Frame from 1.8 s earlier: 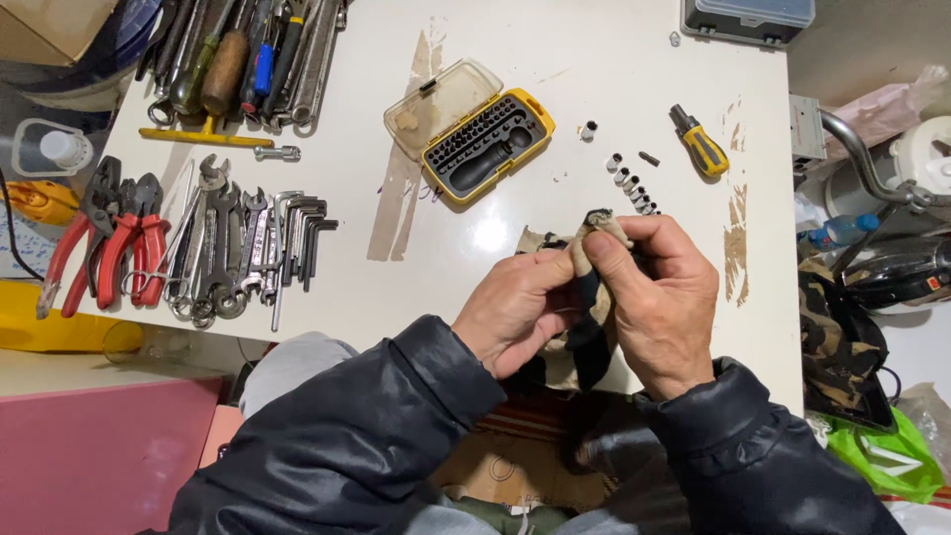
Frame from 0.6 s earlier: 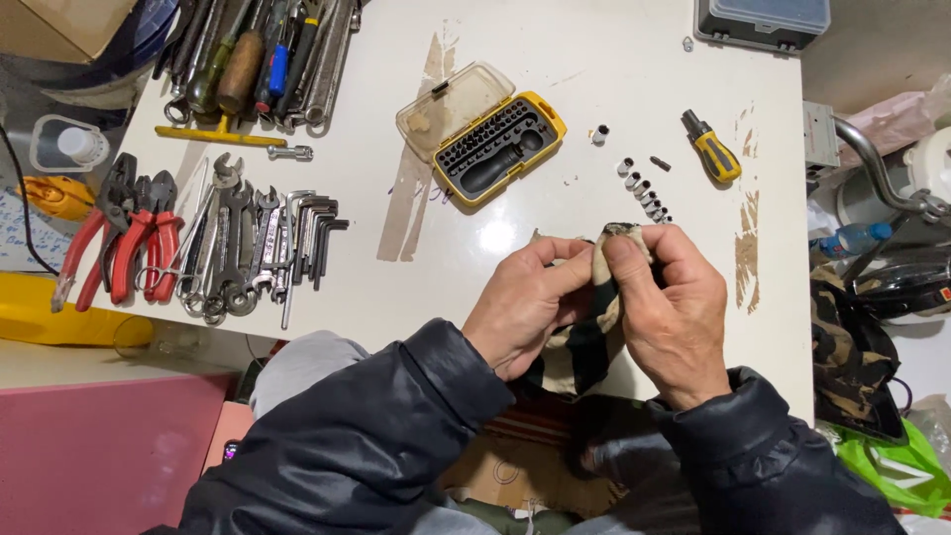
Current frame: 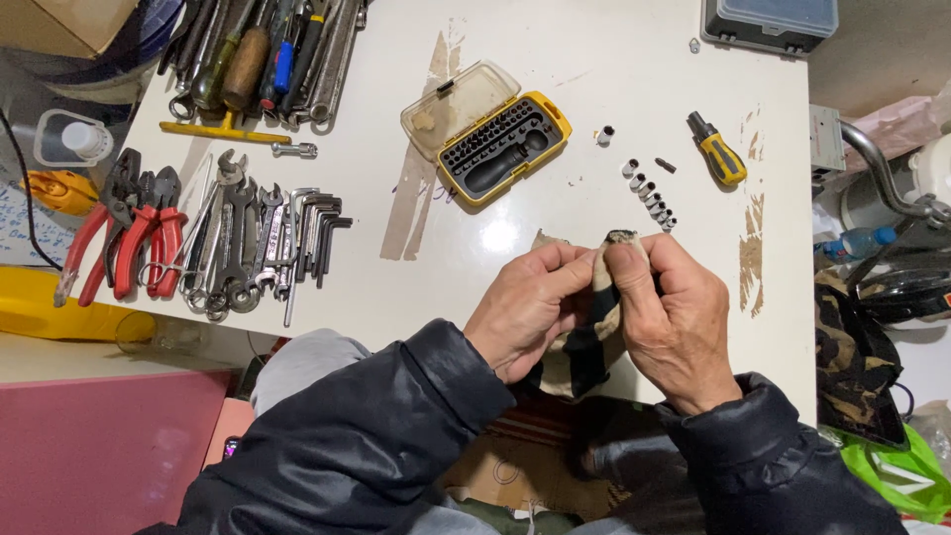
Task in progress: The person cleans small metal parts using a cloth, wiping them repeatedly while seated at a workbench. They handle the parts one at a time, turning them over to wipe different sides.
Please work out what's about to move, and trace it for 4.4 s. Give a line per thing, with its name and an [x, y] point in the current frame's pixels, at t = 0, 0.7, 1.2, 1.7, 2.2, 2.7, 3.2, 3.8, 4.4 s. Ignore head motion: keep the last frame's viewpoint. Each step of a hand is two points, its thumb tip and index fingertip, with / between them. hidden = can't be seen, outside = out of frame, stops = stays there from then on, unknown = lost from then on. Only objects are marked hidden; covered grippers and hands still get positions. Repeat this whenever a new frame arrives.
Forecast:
camouflage cloth: [585, 327] [591, 341] [598, 340] [589, 342] [582, 346] [583, 345] [580, 348] [581, 347] [576, 340]
left hand: [602, 254]/[603, 261] [600, 267]/[597, 275] [609, 268]/[603, 282] [603, 260]/[597, 286] [593, 255]/[591, 265] [599, 267]/[598, 271] [596, 261]/[594, 268] [592, 266]/[590, 275] [589, 246]/[580, 253]
right hand: [622, 248]/[612, 270] [609, 284]/[596, 276] [617, 281]/[610, 287] [598, 286]/[600, 291] [593, 291]/[598, 255] [610, 283]/[605, 282] [600, 285]/[598, 271] [598, 279]/[590, 282] [605, 271]/[618, 234]

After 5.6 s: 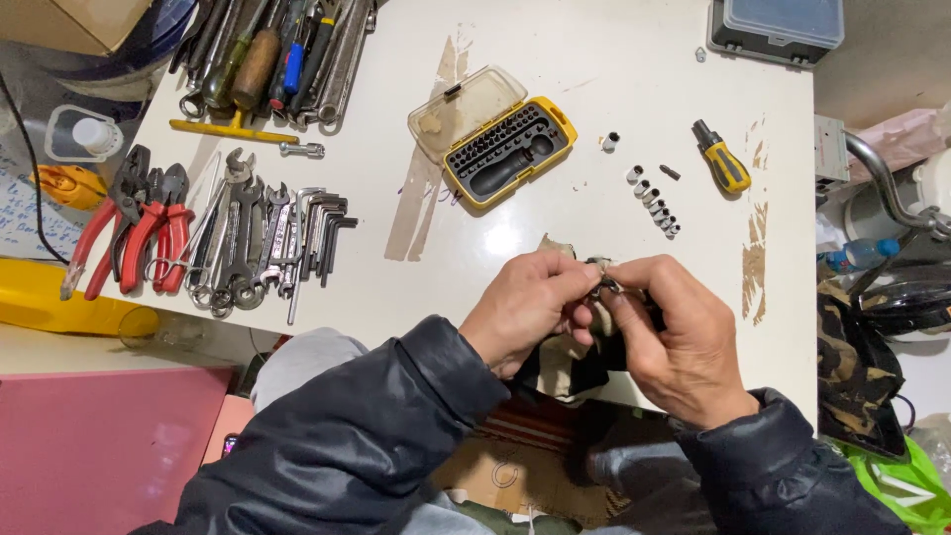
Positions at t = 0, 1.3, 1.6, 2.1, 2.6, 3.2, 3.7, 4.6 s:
camouflage cloth: [574, 345] [603, 351] [595, 353] [602, 359] [603, 351] [591, 361] [599, 328] [572, 329]
small chrome socket: [606, 282] hidden hidden hidden hidden hidden [598, 260] hidden
left hand: [597, 269]/[600, 284] [608, 270]/[607, 274] [608, 276]/[608, 290] [615, 282]/[608, 291] [610, 285]/[603, 289] [623, 296]/[621, 305] [587, 251]/[604, 246] [588, 256]/[587, 258]
right hand: [604, 293]/[605, 277] [632, 269]/[621, 276] [624, 289]/[629, 288] [638, 267]/[628, 285] [648, 263]/[634, 274] [663, 259]/[655, 253] [671, 237]/[660, 245] [603, 286]/[605, 269]

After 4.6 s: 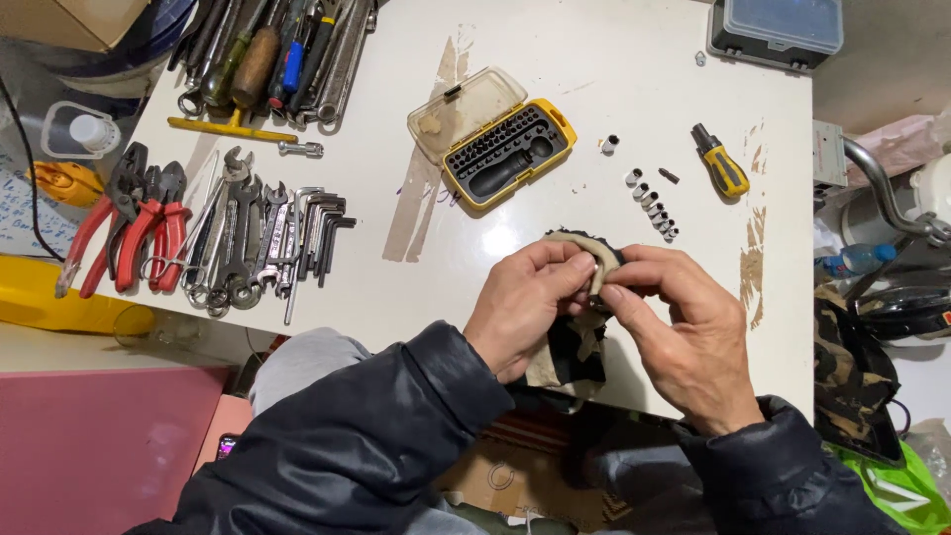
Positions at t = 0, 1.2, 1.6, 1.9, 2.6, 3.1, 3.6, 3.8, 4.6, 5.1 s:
camouflage cloth: [574, 330] [584, 327] [608, 346] [591, 324] [585, 322] [588, 329] [599, 328] [586, 332] [596, 334] [566, 329]
small chrome socket: hidden hidden hidden hidden hidden hidden [609, 274] [604, 276] [600, 245] [598, 227]
left hand: [591, 257]/[589, 259] [601, 284]/[597, 290] [616, 299]/[607, 302] [597, 292]/[594, 299] [601, 271]/[596, 283] [601, 286]/[599, 290] [600, 264]/[599, 271] [596, 266]/[597, 274] [603, 301]/[601, 315] [589, 225]/[596, 213]
right hand: [605, 287]/[607, 270] [618, 309]/[614, 304] [629, 302]/[628, 295] [618, 305]/[614, 301] [608, 308]/[611, 283] [610, 310]/[613, 296] [644, 267]/[639, 259] [630, 288]/[627, 275] [633, 324]/[615, 314] [613, 370]/[610, 322]

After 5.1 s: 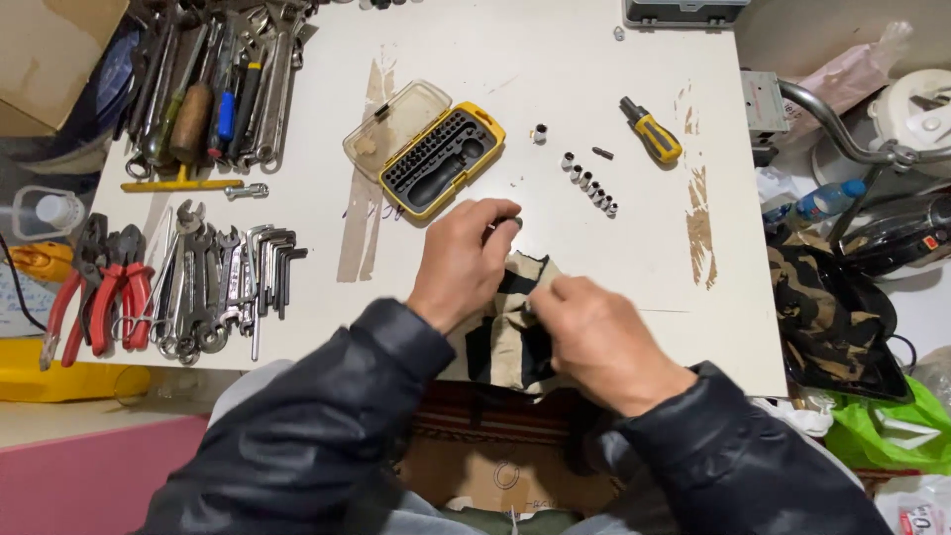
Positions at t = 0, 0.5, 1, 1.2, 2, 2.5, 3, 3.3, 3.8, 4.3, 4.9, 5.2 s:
camouflage cloth: [511, 327] [529, 322] [533, 319] [532, 320] [531, 318] [574, 290] [497, 314] [503, 299] [488, 313] [506, 300] [489, 328] [502, 323]
small chrome socket: [514, 223] hidden hidden hidden [564, 145] stops
small chrome socket: [539, 134] [539, 134] hidden hidden hidden [529, 174] hidden hidden hidden [505, 246] hidden hidden
left hand: [510, 222]/[516, 208] [557, 161]/[561, 146] [568, 154]/[575, 133] [565, 157]/[577, 129] [550, 130]/[549, 126] [531, 166]/[541, 166] [488, 228]/[483, 246] [486, 239]/[492, 239] [487, 240]/[496, 248] [475, 233]/[478, 242] [491, 256]/[489, 272] [482, 250]/[483, 265]
right hand: [566, 360]/[551, 314] [574, 335]/[553, 327] [576, 343]/[556, 339] [580, 344]/[557, 342] [595, 332]/[565, 321] [630, 236]/[628, 226] [497, 262]/[491, 253] [501, 240]/[497, 234] [503, 274]/[502, 263] [557, 206]/[558, 192] [500, 270]/[502, 273] [518, 272]/[517, 256]

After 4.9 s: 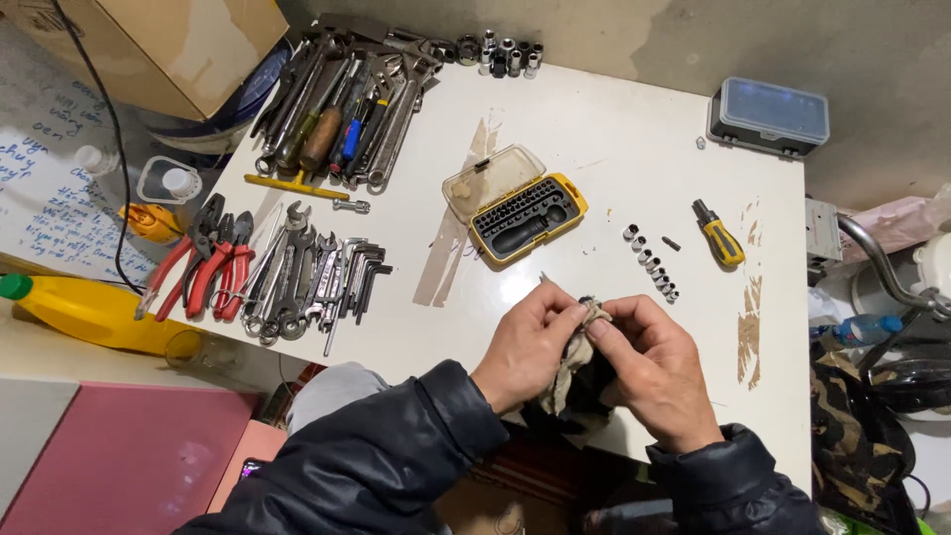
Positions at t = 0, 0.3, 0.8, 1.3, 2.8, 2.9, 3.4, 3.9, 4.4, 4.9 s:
camouflage cloth: [572, 369] [589, 367] [613, 379] [590, 380] [582, 353] [575, 355] [610, 362] [600, 359] [589, 363] [599, 359]
left hand: [584, 309]/[578, 322] [590, 303]/[583, 315] [613, 312]/[611, 326] [611, 321]/[600, 340] [591, 280]/[584, 286] [587, 282]/[579, 296] [613, 301]/[611, 303] [605, 298]/[603, 300] [596, 297]/[592, 300] [610, 308]/[607, 299]
right hand: [593, 322]/[592, 325] [608, 327]/[607, 314] [636, 324]/[638, 332] [623, 353]/[620, 342] [610, 301]/[603, 293] [603, 312]/[600, 302] [622, 321]/[621, 314] [612, 321]/[615, 318] [610, 324]/[614, 311] [624, 324]/[632, 319]

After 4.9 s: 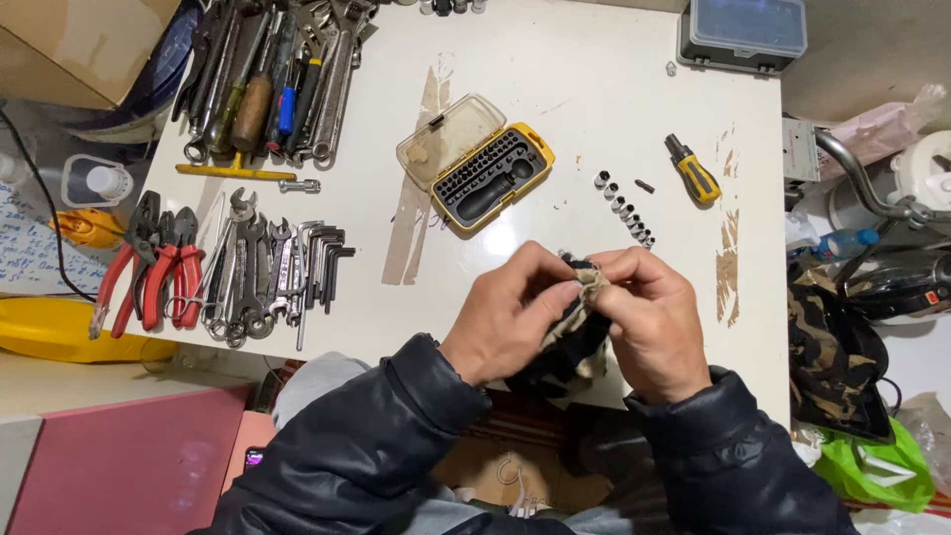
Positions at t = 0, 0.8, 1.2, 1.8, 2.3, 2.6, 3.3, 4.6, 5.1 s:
camouflage cloth: [568, 336] [561, 338] [547, 323] [560, 330] [571, 328] [574, 324] [552, 325] [556, 333] [546, 335]
left hand: [573, 284]/[571, 273] [563, 274]/[558, 274] [545, 255]/[546, 261] [557, 267]/[554, 268] [572, 278]/[565, 273] [579, 281]/[572, 270] [550, 266]/[551, 272] [552, 271]/[554, 277] [549, 273]/[555, 288]
right hand: [591, 295]/[599, 290] [579, 288]/[583, 286] [561, 274]/[556, 252] [576, 271]/[569, 271] [586, 267]/[578, 264] [587, 267]/[590, 247] [562, 279]/[561, 257] [571, 290]/[572, 290] [559, 306]/[564, 301]

